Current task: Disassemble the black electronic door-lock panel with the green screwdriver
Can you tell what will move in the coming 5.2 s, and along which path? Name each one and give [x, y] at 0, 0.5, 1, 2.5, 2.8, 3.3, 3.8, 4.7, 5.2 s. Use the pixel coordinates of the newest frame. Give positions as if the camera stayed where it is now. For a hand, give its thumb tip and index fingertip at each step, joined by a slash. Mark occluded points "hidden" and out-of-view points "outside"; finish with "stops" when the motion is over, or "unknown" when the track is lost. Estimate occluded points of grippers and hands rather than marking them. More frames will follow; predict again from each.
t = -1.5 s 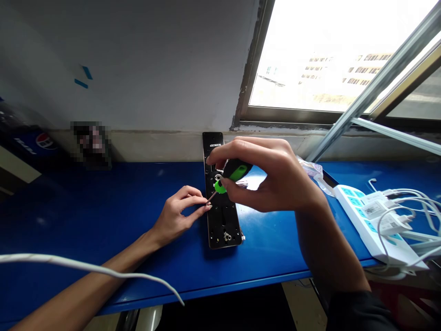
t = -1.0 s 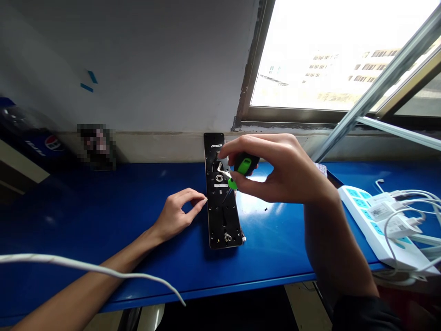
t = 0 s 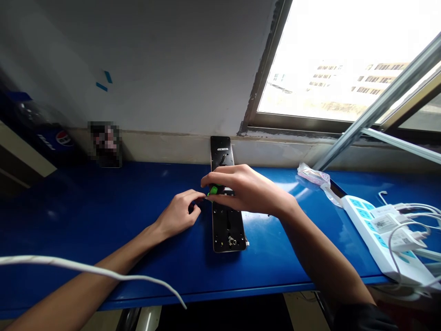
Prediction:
green and black screwdriver: [216, 189] [223, 182] [287, 177] [298, 163] [266, 159] [263, 160] [263, 160] [263, 176] [266, 181]
black electronic door-lock panel: [226, 194] [226, 194] [226, 194] [231, 194] [228, 194] [227, 194] [227, 196] [228, 208] [229, 209]
left hand: [197, 204]/[207, 201] [206, 205]/[209, 203] [240, 209]/[244, 209] [226, 199]/[225, 180] [225, 201]/[222, 183] [226, 201]/[226, 185] [226, 203]/[226, 187] [227, 219]/[226, 189] [226, 219]/[223, 183]
right hand: [211, 197]/[204, 189] [219, 187]/[213, 175] [279, 185]/[269, 166] [289, 168]/[278, 143] [259, 158]/[250, 141] [255, 160]/[245, 142] [257, 158]/[247, 141] [242, 174]/[245, 169] [250, 179]/[239, 168]

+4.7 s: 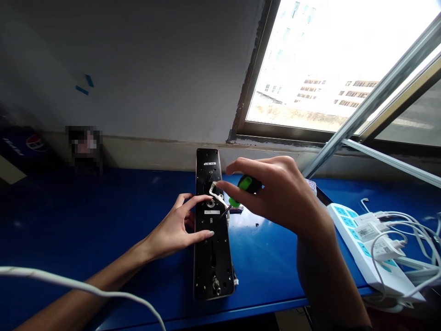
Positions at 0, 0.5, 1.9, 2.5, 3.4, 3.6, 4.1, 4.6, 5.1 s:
left hand: [211, 232]/[211, 199] [210, 232]/[208, 193] [212, 232]/[220, 216] [212, 232]/[220, 215] [212, 232]/[220, 215] [212, 232]/[220, 215] [212, 232]/[220, 215] [212, 231]/[221, 215] [211, 227]/[219, 224]
right hand: [221, 187]/[227, 180] [230, 193]/[218, 181] [234, 209]/[220, 187] [236, 197]/[223, 186] [237, 206]/[222, 185] [238, 198]/[224, 184] [235, 203]/[222, 182] [238, 192]/[225, 182] [245, 192]/[230, 183]

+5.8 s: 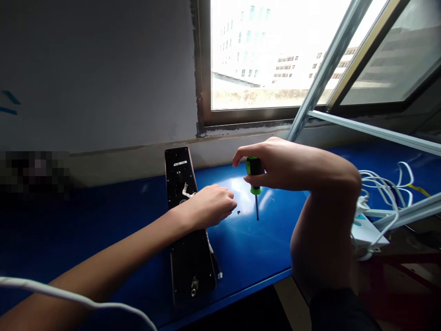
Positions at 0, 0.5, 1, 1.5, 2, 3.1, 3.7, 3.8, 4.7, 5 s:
green and black screwdriver: [255, 176] [258, 171] [259, 169] [255, 170] [214, 167] [146, 180] [151, 177] [154, 181] [140, 196] [145, 193]
black electronic door-lock panel: [187, 222] [187, 222] [187, 222] [187, 222] [188, 220] [188, 223] [189, 227] [189, 228] [189, 234] [190, 233]
left hand: [226, 209]/[225, 215] [234, 205]/[234, 211] [232, 204]/[231, 209] [231, 206]/[232, 210] [186, 209]/[193, 198] [177, 218]/[179, 204] [178, 224]/[179, 209] [179, 225]/[179, 208] [179, 231]/[179, 208] [179, 231]/[179, 209]
right hand: [249, 179]/[237, 170] [254, 175]/[239, 165] [255, 176]/[241, 165] [250, 175]/[236, 166] [206, 175]/[188, 151] [148, 181]/[116, 160] [146, 182]/[129, 162] [137, 189]/[139, 172] [142, 200]/[107, 189] [137, 199]/[123, 191]

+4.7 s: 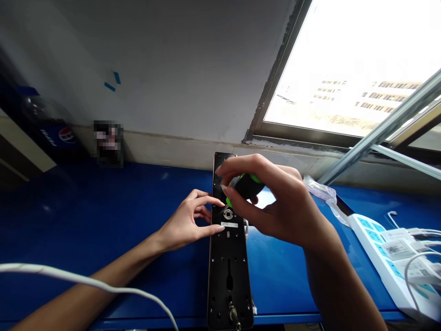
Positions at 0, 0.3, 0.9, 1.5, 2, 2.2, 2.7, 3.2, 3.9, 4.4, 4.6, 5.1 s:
green and black screwdriver: [240, 189] [242, 188] [250, 187] [246, 185] [248, 186] [247, 185] [245, 187] [246, 186] [244, 184] stops
right hand: [233, 192]/[219, 176] [229, 190]/[225, 180] [242, 188]/[234, 174] [231, 193]/[225, 170] [241, 193]/[224, 168] [240, 191]/[225, 167] [237, 196]/[224, 171] [236, 191]/[227, 168] [230, 191]/[226, 168] [243, 188]/[226, 161] stops

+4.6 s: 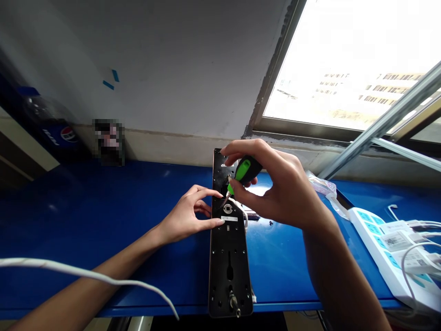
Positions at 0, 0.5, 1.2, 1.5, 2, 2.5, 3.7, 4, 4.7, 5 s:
right hand: [241, 181]/[223, 156] [241, 181]/[224, 154] [242, 181]/[224, 154] [241, 181]/[223, 155] [239, 184]/[225, 153] [239, 181]/[223, 155] [234, 187]/[224, 159] [238, 183]/[222, 157] stops

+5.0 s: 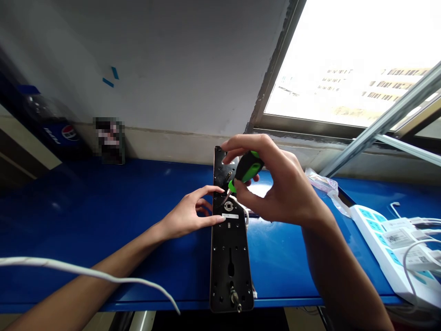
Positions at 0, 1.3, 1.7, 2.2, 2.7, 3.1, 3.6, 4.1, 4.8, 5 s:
green and black screwdriver: [243, 172] [266, 157] [296, 177] [320, 186] [328, 183] [324, 179] [298, 157] [275, 159] [275, 161] [274, 163]
left hand: [225, 219]/[224, 193] [219, 207]/[222, 204] [250, 205]/[253, 206] [265, 210]/[267, 214] [268, 215]/[270, 215] [272, 211]/[273, 213] [237, 201]/[243, 195] [232, 209]/[238, 198] stops
right hand: [239, 181]/[224, 153] [259, 174]/[253, 135] [290, 186]/[269, 159] [315, 192]/[301, 173] [325, 189]/[309, 171] [320, 187]/[304, 165] [293, 165]/[280, 134] [270, 164]/[258, 137] [266, 166]/[254, 139] [263, 166]/[251, 149]

